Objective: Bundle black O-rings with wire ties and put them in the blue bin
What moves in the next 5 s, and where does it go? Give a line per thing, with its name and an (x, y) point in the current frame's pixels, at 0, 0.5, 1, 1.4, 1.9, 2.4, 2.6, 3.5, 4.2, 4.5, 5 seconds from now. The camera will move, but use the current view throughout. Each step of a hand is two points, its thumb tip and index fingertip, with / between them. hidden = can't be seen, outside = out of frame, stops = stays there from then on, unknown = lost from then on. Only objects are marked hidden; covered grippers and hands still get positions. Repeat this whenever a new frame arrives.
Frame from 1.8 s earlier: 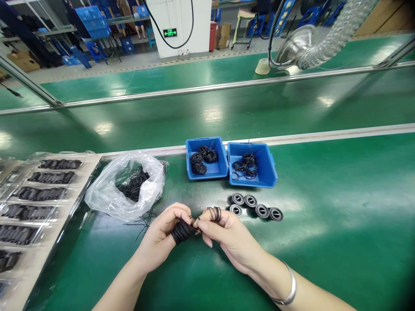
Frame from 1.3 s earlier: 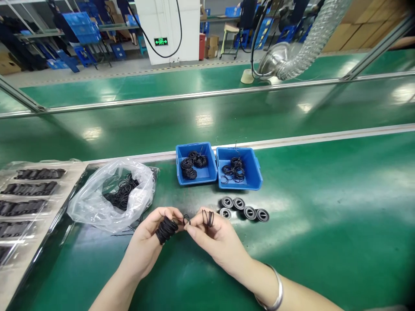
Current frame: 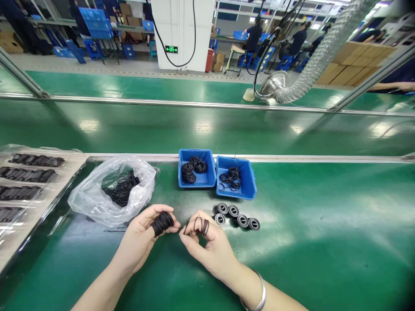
bunch of black O-rings: (162, 223) (162, 223) (162, 222) (160, 221) (159, 221) (161, 225) (164, 229) (170, 237) (172, 237) (159, 225) (167, 230)
bunch of black O-rings: (203, 226) (202, 225) (203, 225) (202, 225) (203, 219) (203, 211) (204, 211) (197, 224) (194, 223) (199, 212) (202, 217)
left hand: (169, 218)/(172, 213) (169, 216)/(171, 215) (168, 216)/(169, 213) (167, 216)/(169, 212) (166, 216)/(168, 212) (169, 220)/(170, 217) (172, 225)/(175, 221) (176, 236)/(182, 230) (174, 232)/(180, 236) (165, 219)/(167, 223) (174, 227)/(176, 221)
right hand: (184, 236)/(185, 241) (184, 236)/(185, 241) (184, 236)/(185, 241) (184, 236)/(185, 241) (187, 229)/(193, 234) (199, 214)/(197, 216) (200, 210)/(197, 222) (184, 238)/(189, 242) (187, 227)/(189, 234) (198, 211)/(195, 215) (190, 222)/(187, 228)

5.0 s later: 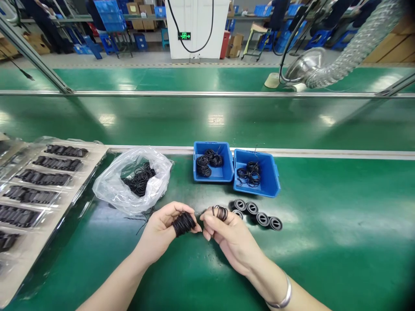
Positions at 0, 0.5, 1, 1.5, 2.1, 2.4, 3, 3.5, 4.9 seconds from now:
bunch of black O-rings: (184, 223) (187, 227) (183, 225) (184, 223) (188, 230) (186, 230) (180, 219) (187, 225) (188, 226)
bunch of black O-rings: (220, 213) (219, 218) (217, 213) (224, 211) (218, 220) (217, 218) (221, 204) (221, 218) (221, 218)
left hand: (190, 220)/(193, 214) (194, 225)/(195, 221) (192, 221)/(192, 217) (192, 218)/(194, 216) (195, 229)/(200, 224) (194, 227)/(196, 223) (189, 213)/(189, 214) (192, 223)/(199, 220) (191, 223)/(201, 218)
right hand: (207, 217)/(204, 222) (202, 226)/(205, 236) (209, 215)/(212, 225) (210, 213)/(207, 221) (204, 229)/(206, 237) (204, 224)/(209, 235) (220, 204)/(216, 208) (201, 227)/(199, 226) (201, 225)/(199, 226)

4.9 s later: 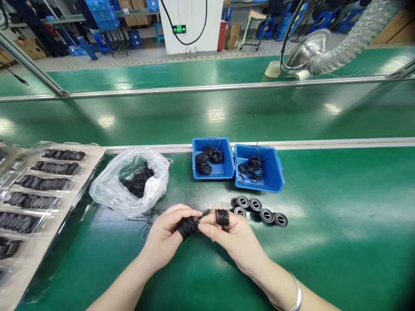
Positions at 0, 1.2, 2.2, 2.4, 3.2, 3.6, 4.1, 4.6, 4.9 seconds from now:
bunch of black O-rings: (222, 217) (217, 215) (217, 216) (218, 213) (224, 207) (221, 216) (220, 207) (224, 208) (220, 218)
left hand: (191, 223)/(201, 218) (189, 224)/(199, 221) (185, 227)/(201, 224) (185, 226)/(197, 225) (189, 218)/(192, 215) (193, 222)/(196, 220) (189, 220)/(194, 219) (191, 218)/(195, 216) (193, 222)/(198, 218)
right hand: (201, 226)/(200, 226) (204, 219)/(207, 231) (202, 223)/(208, 233) (207, 217)/(211, 227) (212, 208)/(207, 215) (201, 227)/(203, 232) (213, 209)/(214, 216) (211, 211)/(210, 221) (198, 230)/(198, 228)

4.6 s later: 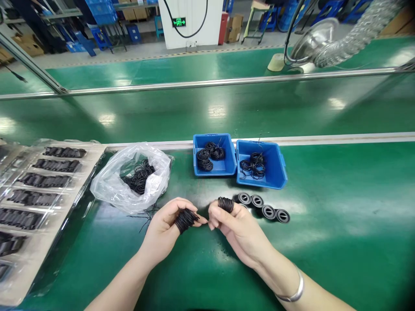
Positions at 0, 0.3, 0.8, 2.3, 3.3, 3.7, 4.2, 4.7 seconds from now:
bunch of black O-rings: (226, 205) (222, 214) (222, 200) (222, 199) (218, 213) (223, 200) (221, 215) (220, 211)
right hand: (212, 208)/(212, 218) (200, 226)/(200, 225) (218, 202)/(217, 206) (220, 199)/(215, 203) (205, 219)/(207, 228) (218, 200)/(212, 202) (200, 225)/(202, 224) (205, 217)/(208, 228)

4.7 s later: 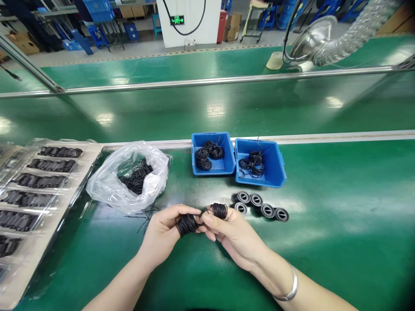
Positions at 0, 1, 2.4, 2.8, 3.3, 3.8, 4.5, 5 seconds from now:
bunch of black O-rings: (187, 224) (188, 224) (188, 224) (188, 225) (192, 231) (173, 212) (187, 224) (186, 226)
bunch of black O-rings: (219, 211) (218, 216) (221, 211) (216, 211) (213, 215) (220, 201) (220, 212) (218, 211)
left hand: (193, 220)/(198, 214) (191, 221)/(200, 217) (188, 219)/(197, 215) (189, 221)/(199, 218) (183, 225)/(207, 222) (178, 206)/(180, 201) (190, 220)/(198, 215) (194, 222)/(196, 216)
right hand: (204, 217)/(207, 227) (198, 230)/(198, 227) (201, 223)/(201, 222) (203, 217)/(204, 227) (204, 221)/(214, 233) (221, 198)/(213, 205) (201, 224)/(202, 227) (206, 215)/(206, 228)

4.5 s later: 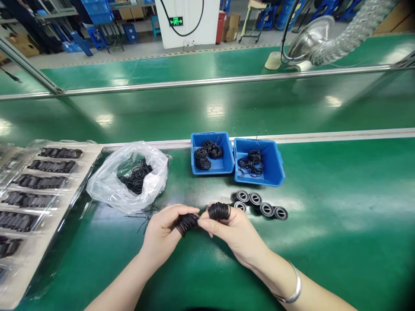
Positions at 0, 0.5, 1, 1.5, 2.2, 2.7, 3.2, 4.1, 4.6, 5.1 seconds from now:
bunch of black O-rings: (187, 223) (185, 225) (176, 214) (184, 219) (186, 223) (187, 226) (188, 228) (184, 222) (188, 227) (188, 234)
bunch of black O-rings: (219, 211) (217, 209) (222, 200) (223, 200) (216, 214) (217, 213) (216, 211) (220, 207) (215, 212) (211, 215)
left hand: (190, 219)/(198, 214) (194, 221)/(195, 215) (184, 209)/(185, 207) (186, 217)/(195, 212) (188, 220)/(197, 214) (187, 220)/(202, 213) (184, 222)/(204, 214) (186, 217)/(196, 213) (189, 221)/(199, 219) (184, 226)/(199, 225)
right hand: (200, 222)/(201, 226) (205, 213)/(205, 227) (215, 200)/(214, 212) (215, 200)/(208, 204) (196, 226)/(196, 222) (198, 223)/(199, 227) (204, 218)/(209, 229) (202, 214)/(203, 218) (198, 230)/(203, 230) (203, 228)/(205, 233)

